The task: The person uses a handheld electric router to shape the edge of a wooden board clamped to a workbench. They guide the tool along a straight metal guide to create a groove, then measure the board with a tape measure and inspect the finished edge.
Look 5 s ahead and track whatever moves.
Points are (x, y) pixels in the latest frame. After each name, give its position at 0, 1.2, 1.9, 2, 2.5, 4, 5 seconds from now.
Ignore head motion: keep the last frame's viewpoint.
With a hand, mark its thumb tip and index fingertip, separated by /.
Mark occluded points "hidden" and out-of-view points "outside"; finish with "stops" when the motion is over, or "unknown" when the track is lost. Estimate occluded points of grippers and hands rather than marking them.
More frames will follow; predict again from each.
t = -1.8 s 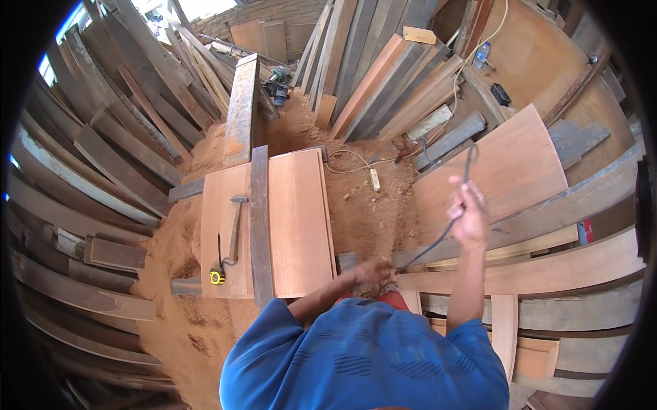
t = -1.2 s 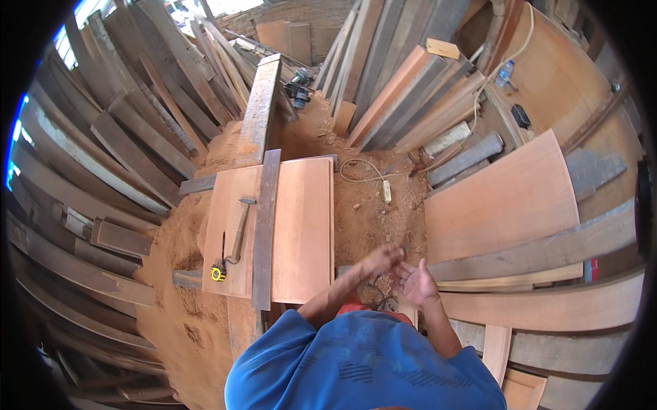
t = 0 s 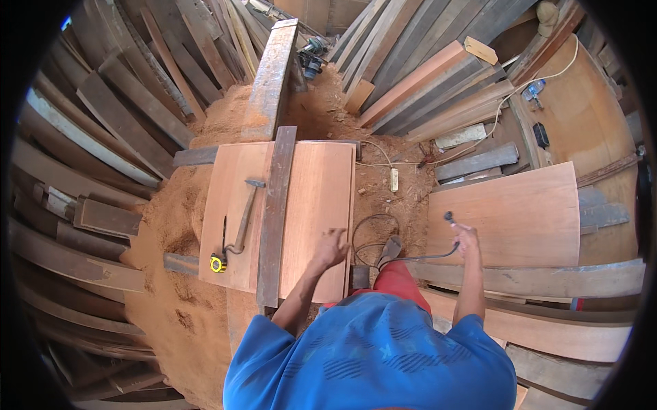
black power cord with plug: (443, 252) (394, 214) (370, 231) (384, 237) (393, 244) (367, 235) (374, 238)
left hand: (348, 246)/(344, 229) (314, 207)/(284, 201) (310, 194)/(287, 180) (324, 193)/(304, 179) (327, 250)/(313, 231) (343, 245)/(314, 221) (353, 238)/(326, 222)
right hand: (453, 222)/(453, 223) (393, 195)/(394, 195) (381, 236)/(383, 234) (387, 243)/(390, 241) (392, 249)/(396, 250) (362, 232)/(365, 240) (333, 245)/(337, 250)

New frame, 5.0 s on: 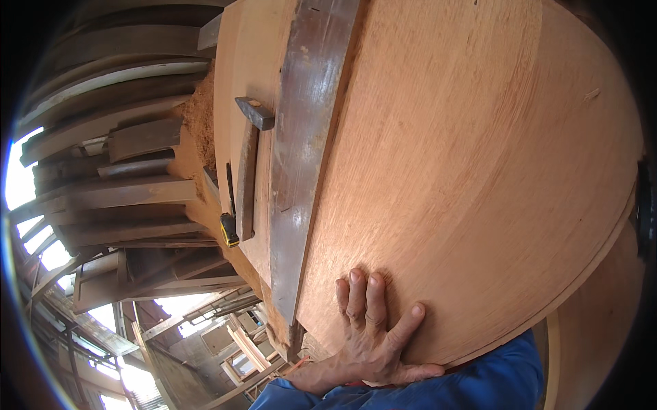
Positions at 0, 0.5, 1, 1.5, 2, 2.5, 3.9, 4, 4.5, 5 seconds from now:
black power cord with plug: (529, 276) (528, 287) outside outside hidden outside stops
white power strip: hidden hidden (476, 380) outside (537, 340) (530, 329) (572, 279) stops
left hand: (441, 375)/(426, 299) (433, 310)/(429, 265) outside/(500, 359) outside outside outside (323, 280)/(287, 254) (324, 277)/(289, 251) (327, 285)/(295, 245) (333, 277)/(305, 228)
right hand: (475, 195)/(476, 205) (521, 271)/(517, 280) outside unknown

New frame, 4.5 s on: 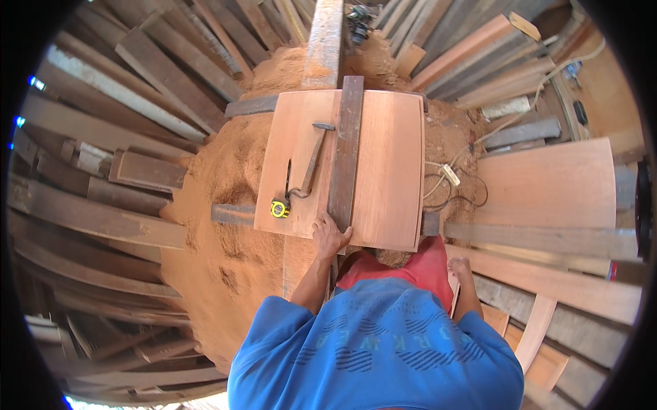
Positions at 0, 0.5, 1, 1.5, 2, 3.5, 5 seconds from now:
blue electric router: hidden (418, 333) (418, 333) (418, 333) (418, 333) (422, 328) (390, 276)
left hand: (350, 229)/(323, 212) (349, 228)/(323, 207) (355, 224)/(335, 204) (334, 217)/(316, 201) (313, 208)/(300, 199) (293, 207)/(280, 196) (317, 270)/(302, 254)
right hand: (452, 259)/(449, 263) (437, 299)/(434, 299) (426, 329)/(424, 329) (413, 334)/(409, 334) (391, 347)/(389, 347) (404, 337)/(407, 336) (380, 307)/(389, 297)

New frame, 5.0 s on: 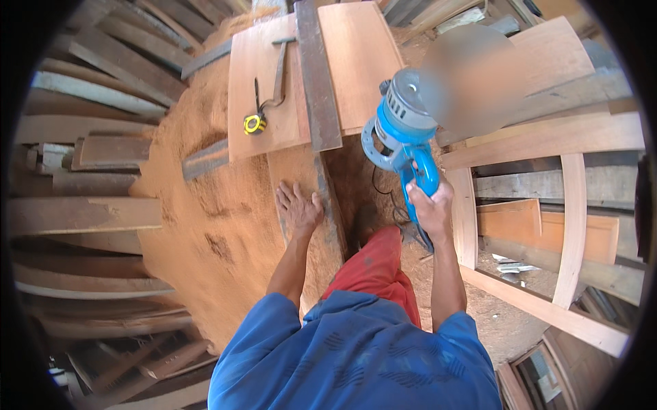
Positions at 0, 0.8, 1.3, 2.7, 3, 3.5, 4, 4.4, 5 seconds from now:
blue electric router: (407, 125) (371, 117) (372, 123) (363, 116) (364, 118) (363, 118) stops
left hand: (314, 196)/(292, 183) (319, 197)/(297, 183) (317, 198)/(296, 184) (295, 204)/(276, 189) (297, 204)/(278, 189) (293, 209)/(271, 193) (288, 214)/(266, 196) (288, 213)/(266, 194) (295, 211)/(274, 193)
right hand: (409, 183)/(413, 169) (381, 168)/(385, 160) (377, 172)/(381, 164) (353, 178)/(359, 159) (350, 181)/(361, 162) (346, 176)/(358, 159) (344, 186)/(352, 162) (345, 185)/(354, 163) (349, 183)/(359, 161)

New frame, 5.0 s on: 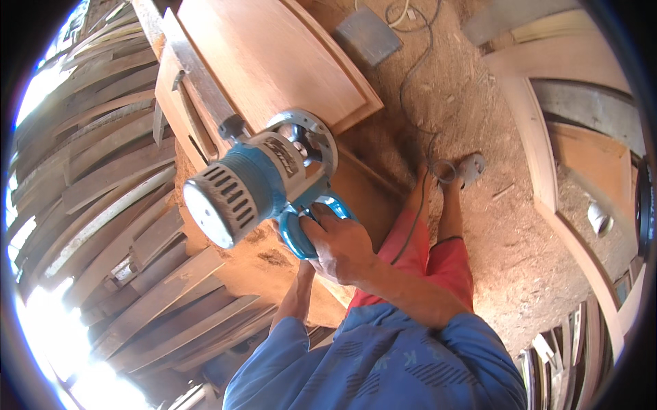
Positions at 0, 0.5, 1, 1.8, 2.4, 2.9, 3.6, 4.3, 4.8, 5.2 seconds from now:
blue electric router: (263, 179) (294, 172) (324, 145) (280, 180) (283, 187) (281, 184) (289, 160) (289, 157) (289, 157) (283, 159)
left hand: (310, 229)/(282, 221) (317, 227)/(293, 219) (319, 227)/(299, 218) (283, 165)/(268, 155) (274, 174)/(266, 162) (271, 168)/(264, 155) (295, 222)/(273, 220) (299, 163)/(286, 155) (298, 162)/(286, 154) (296, 157)/(284, 149)
right hand: (309, 248)/(305, 222) (322, 235)/(322, 220) (351, 219)/(352, 197) (326, 224)/(318, 192) (323, 238)/(315, 200) (322, 234)/(316, 197) (337, 222)/(332, 201) (339, 224)/(337, 205) (340, 222)/(340, 210) (336, 218)/(330, 203)

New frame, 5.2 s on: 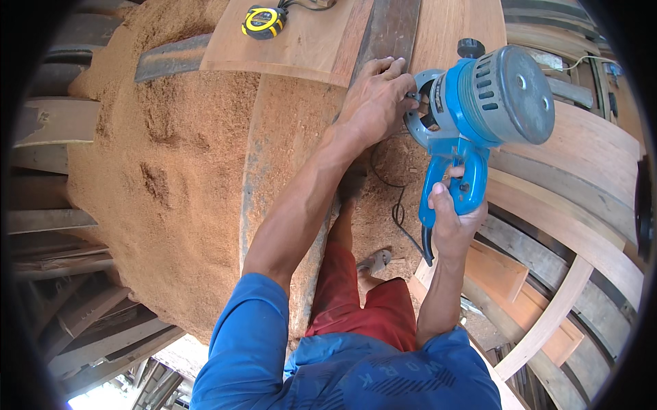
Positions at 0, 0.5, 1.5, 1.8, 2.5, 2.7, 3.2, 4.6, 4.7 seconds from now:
blue electric router: (476, 111) (483, 177) (457, 229) (457, 223) (459, 217) (458, 222) (457, 232) (458, 213) (459, 211)
left hand: (411, 104)/(411, 88) (407, 169)/(413, 152) (414, 83)/(415, 77) (413, 81)/(417, 75) (408, 80)/(415, 67) (408, 87)/(413, 60) (398, 98)/(395, 62) (400, 103)/(393, 60) (401, 101)/(390, 60)
right hand: (437, 185)/(452, 169) (441, 256)/(456, 231) (446, 278)/(450, 262) (447, 271)/(450, 256) (450, 259)/(454, 246) (448, 261)/(452, 248) (446, 267)/(450, 256) (450, 246)/(453, 236) (451, 244)/(454, 234)

